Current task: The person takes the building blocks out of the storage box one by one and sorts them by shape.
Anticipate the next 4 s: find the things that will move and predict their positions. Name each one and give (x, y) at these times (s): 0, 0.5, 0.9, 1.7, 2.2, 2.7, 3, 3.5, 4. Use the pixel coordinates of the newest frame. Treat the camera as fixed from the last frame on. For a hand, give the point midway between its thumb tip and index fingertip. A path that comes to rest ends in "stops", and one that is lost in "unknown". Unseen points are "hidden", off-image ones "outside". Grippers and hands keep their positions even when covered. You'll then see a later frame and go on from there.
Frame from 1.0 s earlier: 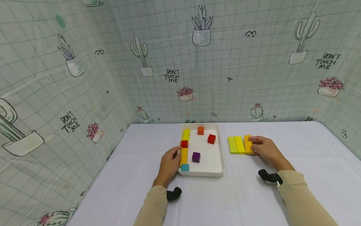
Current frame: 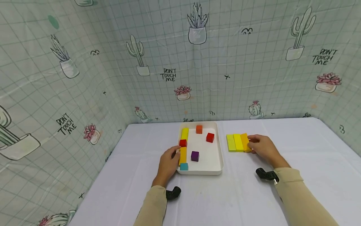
right hand: (248, 140) (248, 140) (250, 139) (245, 133) (221, 134) (200, 139) (196, 139) (190, 146) (188, 148)

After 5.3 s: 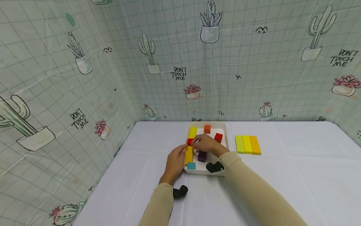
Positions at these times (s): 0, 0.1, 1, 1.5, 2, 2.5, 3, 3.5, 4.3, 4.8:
orange-yellow rectangular block: (189, 155) (189, 155) (189, 155) (194, 151) (203, 144) (209, 140) (220, 141) (232, 138) (245, 138) (253, 138)
right hand: (194, 146) (194, 146) (191, 148) (196, 143) (206, 137) (211, 132) (221, 133) (234, 131) (247, 131) (254, 131)

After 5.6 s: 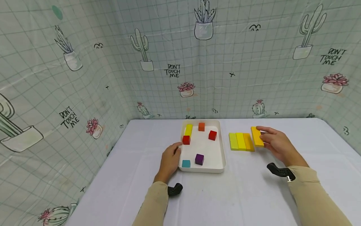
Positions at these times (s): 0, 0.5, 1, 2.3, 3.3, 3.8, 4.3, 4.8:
right hand: (257, 130) (260, 135) (259, 137) (260, 138) (251, 130) (221, 127) (202, 129) (196, 130)

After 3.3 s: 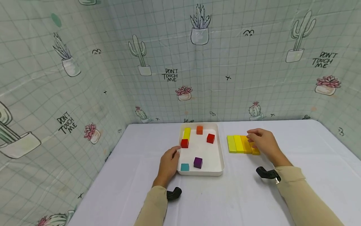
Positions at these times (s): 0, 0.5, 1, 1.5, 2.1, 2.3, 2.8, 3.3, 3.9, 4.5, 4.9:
right hand: (248, 132) (219, 129) (200, 132) (194, 133) (188, 136) (187, 136) (187, 135) (184, 138) (186, 138) stops

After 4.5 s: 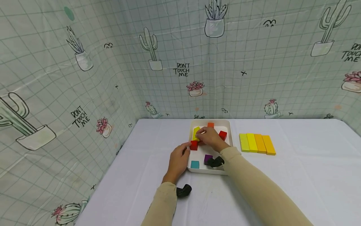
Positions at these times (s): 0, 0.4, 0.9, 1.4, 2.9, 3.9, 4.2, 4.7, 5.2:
yellow rectangular block: (196, 133) (197, 132) (201, 133) (206, 132) (231, 133) (256, 133) (264, 133) (275, 135) (279, 138)
right hand: (197, 135) (198, 133) (201, 130) (207, 130) (233, 127) (258, 127) (268, 127) (277, 129) (282, 134)

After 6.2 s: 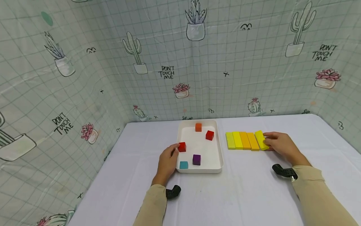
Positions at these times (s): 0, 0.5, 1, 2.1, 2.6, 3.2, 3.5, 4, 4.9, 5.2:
purple cube: (196, 159) (196, 159) (196, 159) (196, 159) (196, 159) (196, 159) (196, 159) (196, 159) (196, 155) (197, 149)
right hand: (263, 137) (263, 138) (263, 138) (242, 134) (215, 137) (199, 147) (197, 153) (198, 156) (199, 155) (198, 150)

